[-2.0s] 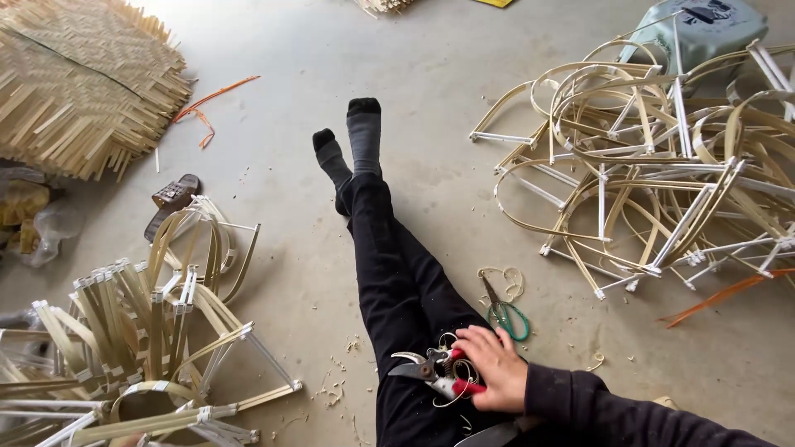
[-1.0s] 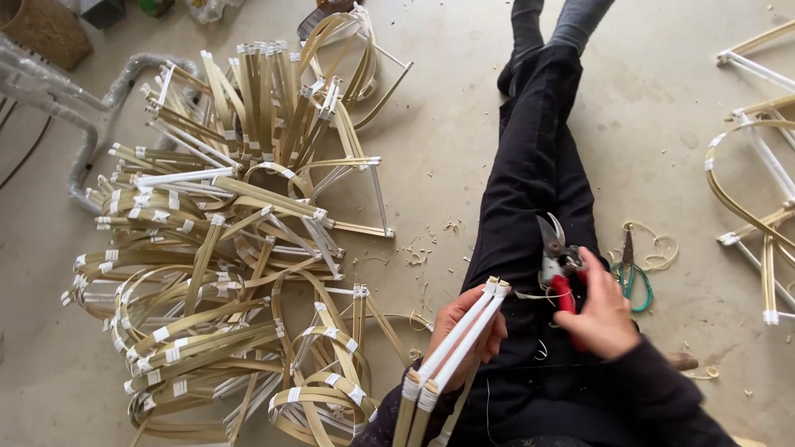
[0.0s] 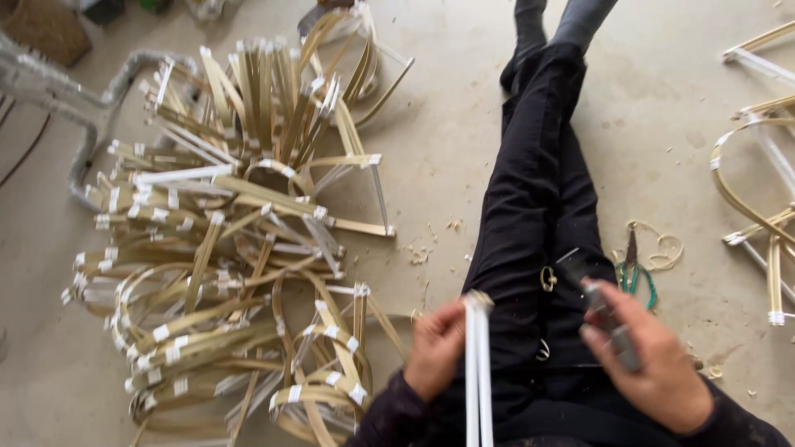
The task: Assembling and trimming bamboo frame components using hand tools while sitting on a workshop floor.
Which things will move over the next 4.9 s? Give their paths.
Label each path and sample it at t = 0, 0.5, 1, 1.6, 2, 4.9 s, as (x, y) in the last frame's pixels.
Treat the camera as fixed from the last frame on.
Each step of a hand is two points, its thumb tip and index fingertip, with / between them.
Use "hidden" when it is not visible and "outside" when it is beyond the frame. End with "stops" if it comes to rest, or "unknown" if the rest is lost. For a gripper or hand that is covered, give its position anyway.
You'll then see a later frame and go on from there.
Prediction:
red-handled pruning shears: (601, 308) (585, 303) (561, 317) (607, 290) (533, 304) (520, 314)
U-shaped bamboo frame with white crossbars: (478, 375) (541, 370) (536, 395) (505, 375) (454, 347) hidden
left hand: (469, 317)/(482, 307) (454, 390)/(464, 328) (539, 356)/(553, 339) (495, 317)/(510, 300) (420, 271)/(425, 251) (519, 358)/(512, 337)
right hand: (586, 346)/(584, 295) (564, 329)/(548, 300) (544, 342)/(531, 306) (601, 327)/(592, 272) (536, 352)/(532, 268) (511, 356)/(509, 324)

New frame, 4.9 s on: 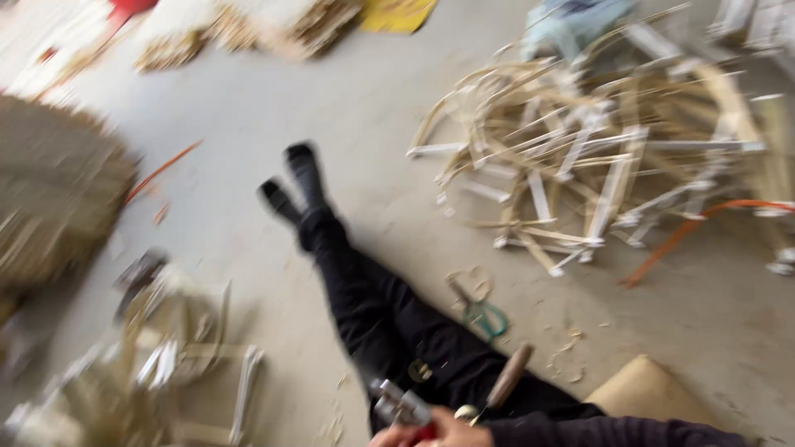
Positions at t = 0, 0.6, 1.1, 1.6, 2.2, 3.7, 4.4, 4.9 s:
red-handled pruning shears: (404, 410) (469, 337) (448, 348) (432, 361) (423, 371) (429, 430) (419, 388) (393, 389)
U-shaped bamboo frame with white crossbars: hidden outside outside outside outside outside outside (396, 324)
left hand: outside/(410, 436) (377, 441)/(387, 419) (383, 439)/(387, 420) outside (368, 428)/(369, 408) outside/(390, 440) outside/(330, 428) outside
right hand: outside/(406, 425) (453, 366)/(423, 317) (448, 358)/(422, 326) (423, 410)/(413, 382) (419, 400)/(394, 352) (449, 432)/(392, 401) (436, 413)/(393, 368) (460, 348)/(448, 341)

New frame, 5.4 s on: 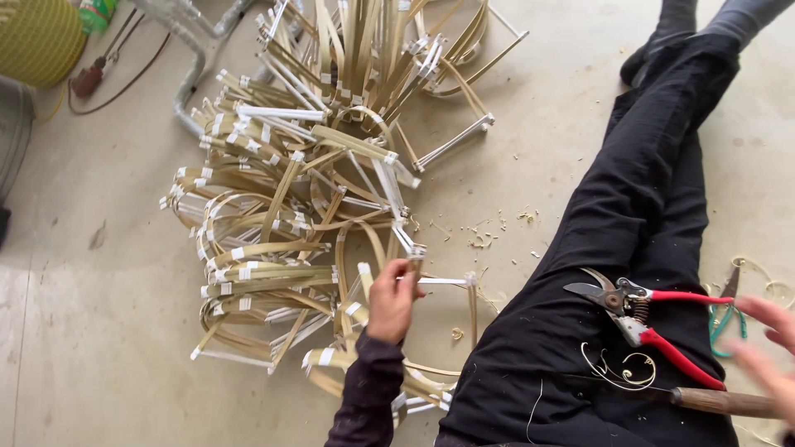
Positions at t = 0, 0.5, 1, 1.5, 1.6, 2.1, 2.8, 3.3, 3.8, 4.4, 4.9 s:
red-handled pruning shears: (634, 313) (654, 327) (771, 365) (736, 375) (736, 373) (666, 364) outside (680, 414) (645, 433) outside outside
U-shaped bamboo frame with white crossbars: (400, 267) (429, 242) (550, 387) (564, 379) (576, 365) (626, 444) (603, 442) (590, 436) (501, 310) (722, 340) outside
left hand: (411, 273)/(413, 265) (351, 259)/(336, 225) (558, 339)/(571, 311) (523, 293)/(536, 270) (500, 282)/(505, 244) outside/(643, 446) (616, 396)/(640, 387) (588, 366)/(607, 355) (465, 236)/(459, 211) (578, 384)/(596, 350) (525, 309)/(523, 269)

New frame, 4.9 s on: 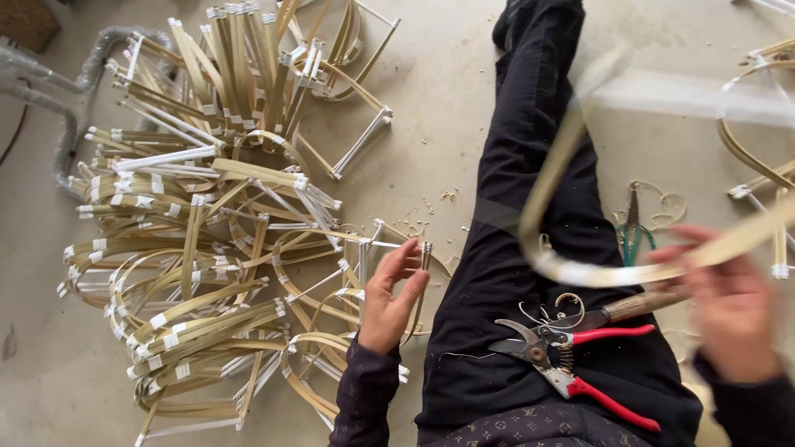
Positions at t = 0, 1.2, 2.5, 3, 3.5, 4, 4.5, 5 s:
red-handled pruning shears: (556, 356) (540, 353) (571, 282) (626, 291) (582, 313) (542, 357) stops
U-shaped bamboo frame with white crossbars: hidden (304, 345) (519, 342) (514, 363) (468, 330) (455, 270) (451, 266) (439, 280)
left hand: (427, 275)/(416, 238) (262, 269)/(270, 252) (439, 373)/(459, 325) (506, 311)/(522, 294) (429, 255)/(435, 236) (396, 226)/(383, 202) (489, 264)/(510, 227) (460, 235)/(462, 206)
right hand: (694, 262)/(683, 236) (579, 384)/(561, 316) (540, 312)/(531, 278) (599, 317)/(612, 252) (573, 352)/(579, 279) (528, 337)/(515, 294) (529, 330)/(517, 291) (545, 305)/(539, 299)

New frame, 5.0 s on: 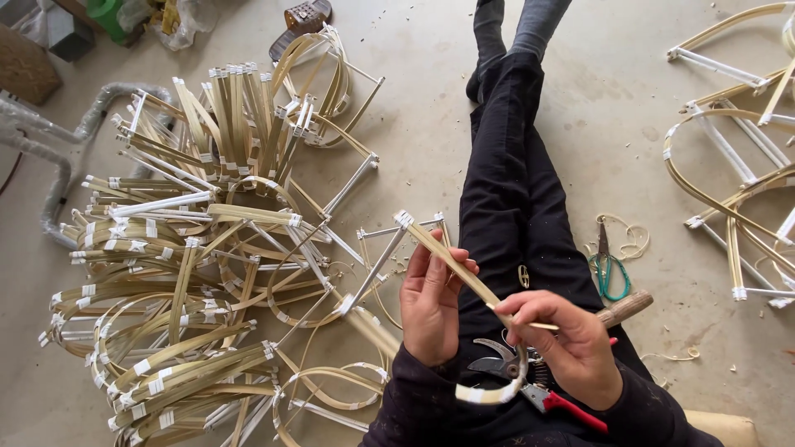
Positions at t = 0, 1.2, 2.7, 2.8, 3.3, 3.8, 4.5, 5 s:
red-handled pruning shears: (528, 382) (528, 382) (631, 279) (644, 262) (578, 304) (562, 318) (608, 332) (578, 333)
U-shaped bamboo frame with white crossbars: (395, 255) (399, 263) (376, 237) (403, 254) (453, 351) (524, 378) (526, 373) (532, 378)
left hand: (446, 261)/(447, 235) (377, 254)/(356, 241) (394, 280)/(352, 234) (410, 294)/(375, 257) (442, 282)/(456, 269) (502, 320)/(514, 313) (506, 319)/(521, 305) (511, 331)/(527, 319)
right hand: (528, 324)/(522, 319) (706, 274)/(697, 270) (601, 311)/(584, 263) (609, 301)/(595, 252) (577, 310)/(582, 255) (592, 307)/(584, 259) (575, 342)/(568, 306) (571, 344)/(558, 302)

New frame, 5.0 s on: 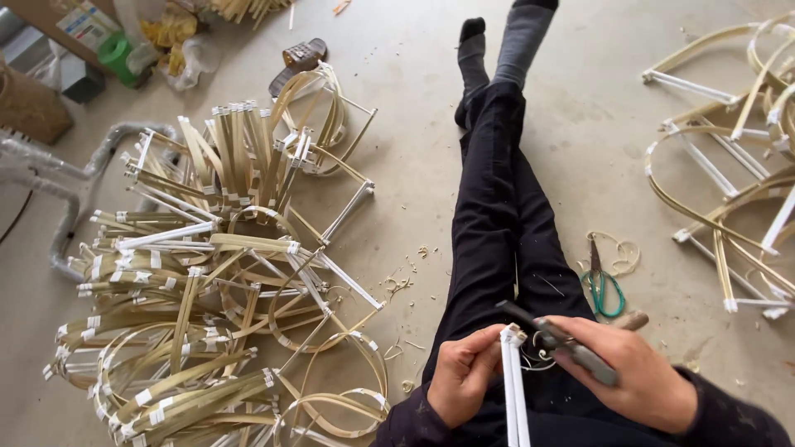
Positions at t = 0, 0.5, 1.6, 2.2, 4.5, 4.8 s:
red-handled pruning shears: (562, 344) (555, 374) (551, 301) (726, 279) (633, 294) (558, 277)
U-shaped bamboo frame with white crossbars: (514, 387) (506, 409) (510, 369) (498, 374) hidden hidden
U-shaped bamboo frame with white crossbars: hidden hidden hidden hidden (319, 347) (440, 283)
left hand: (501, 345)/(516, 332) (511, 366)/(532, 351) (472, 364)/(484, 320) (485, 317)/(498, 299) (322, 320)/(326, 310) (418, 396)/(450, 389)
right hand: (561, 357)/(546, 316) (570, 388)/(549, 326) (512, 329)/(510, 311) (627, 279)/(649, 226) (627, 267)/(623, 260) (541, 290)/(524, 276)

